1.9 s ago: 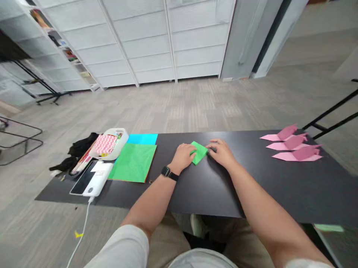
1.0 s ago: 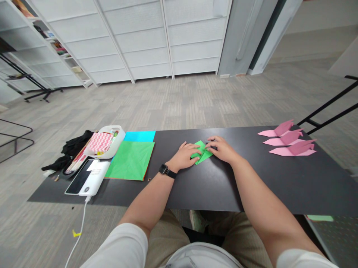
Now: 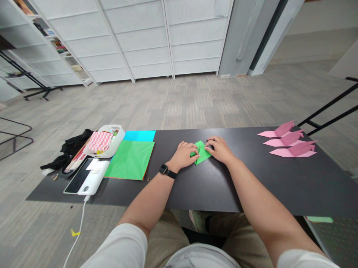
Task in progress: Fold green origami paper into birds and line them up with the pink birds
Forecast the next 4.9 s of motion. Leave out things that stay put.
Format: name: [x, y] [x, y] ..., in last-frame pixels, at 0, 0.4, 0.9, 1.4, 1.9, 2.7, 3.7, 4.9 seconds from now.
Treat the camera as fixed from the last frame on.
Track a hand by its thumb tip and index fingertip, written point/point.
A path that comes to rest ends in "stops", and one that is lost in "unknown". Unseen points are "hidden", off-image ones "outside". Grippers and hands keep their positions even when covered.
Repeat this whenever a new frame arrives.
left hand: [199, 156]/[198, 157] [199, 156]/[198, 156] [200, 159]/[200, 151] [201, 161]/[202, 152] [200, 155]/[200, 151] [200, 155]/[201, 151] [198, 155]/[200, 150] [192, 149]/[198, 142]
right hand: [206, 148]/[205, 147] [205, 147]/[205, 147] [205, 146]/[203, 146] [205, 146]/[203, 146] [203, 150]/[203, 148] [204, 147]/[203, 146] [202, 157]/[203, 147] [204, 150]/[203, 147]

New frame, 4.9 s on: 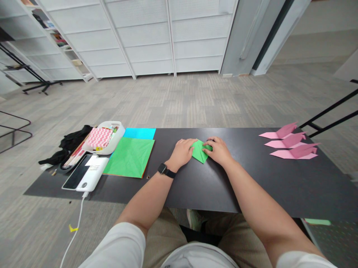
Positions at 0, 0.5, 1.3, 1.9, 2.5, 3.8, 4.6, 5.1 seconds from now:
left hand: [192, 148]/[198, 141] [190, 148]/[195, 148] [195, 150]/[194, 149] [192, 151]/[190, 149] [193, 149]/[194, 147] [196, 163]/[195, 145] [195, 156]/[194, 152] [195, 160]/[194, 148]

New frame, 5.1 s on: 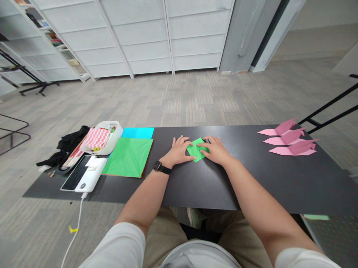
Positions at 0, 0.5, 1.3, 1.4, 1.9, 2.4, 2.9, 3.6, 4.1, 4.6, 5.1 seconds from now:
folded green origami paper: [196, 150] [196, 153] [197, 155] stops
left hand: [194, 159]/[193, 147] [192, 149]/[192, 143] [190, 149]/[193, 144] [191, 149]/[194, 143] [191, 149]/[194, 149] [192, 151]/[195, 151] [195, 152]/[196, 151] [193, 151]/[194, 151] stops
right hand: [202, 151]/[197, 146] [202, 154]/[195, 150] [202, 149]/[201, 147] [202, 149]/[200, 147] [203, 149]/[199, 149] [203, 150]/[199, 151] [201, 151]/[198, 151] [202, 151]/[200, 150] [206, 150]/[205, 150] [204, 149]/[206, 151] [203, 143]/[202, 149]

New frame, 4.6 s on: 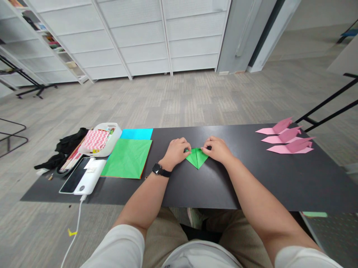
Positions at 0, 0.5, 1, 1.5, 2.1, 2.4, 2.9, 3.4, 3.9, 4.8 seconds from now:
left hand: [190, 152]/[190, 151] [189, 151]/[193, 148] [196, 150]/[193, 150] [191, 153]/[195, 152] [195, 161]/[196, 154] [194, 159]/[194, 155] [191, 146]/[192, 148] [192, 149]/[191, 147] [188, 150]/[193, 146] [193, 149]/[194, 137]
right hand: [203, 148]/[204, 151] [201, 143]/[201, 149] [203, 151]/[200, 148] [205, 149]/[201, 145] [205, 148]/[201, 146] [205, 148]/[201, 145] [206, 140]/[201, 145] [204, 146]/[199, 146] [203, 150]/[197, 149] [204, 148]/[201, 146]

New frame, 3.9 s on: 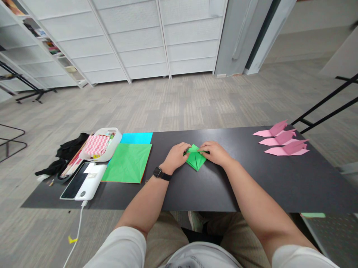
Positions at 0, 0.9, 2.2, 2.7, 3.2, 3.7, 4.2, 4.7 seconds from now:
folded green origami paper: [196, 158] [200, 158] [195, 147] [196, 148] stops
left hand: [187, 153]/[192, 150] [192, 153]/[193, 141] [181, 147]/[185, 143] [192, 153]/[185, 153] [194, 156]/[188, 152] stops
right hand: [202, 153]/[196, 153] [203, 152]/[200, 150] [203, 151]/[201, 152] [203, 149]/[203, 150] [202, 149]/[200, 145] [197, 152]/[211, 131] [196, 153]/[212, 132] [202, 149]/[218, 131]

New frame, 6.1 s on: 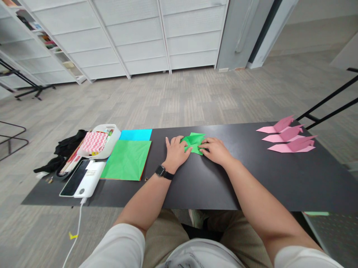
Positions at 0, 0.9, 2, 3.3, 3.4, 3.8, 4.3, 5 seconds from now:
folded green origami paper: [194, 143] [198, 150] stops
left hand: [191, 148]/[188, 148] [195, 149]/[198, 146] [196, 151]/[198, 146] [193, 152]/[197, 150] [193, 152]/[197, 150] [194, 153]/[197, 150] [194, 155]/[197, 150] [200, 161]/[197, 150]
right hand: [201, 150]/[198, 149] [202, 146]/[198, 144] [201, 144]/[199, 145] [202, 156]/[198, 147] [202, 157]/[198, 147] [203, 161]/[198, 146] [203, 163]/[198, 146] [202, 156]/[199, 147]

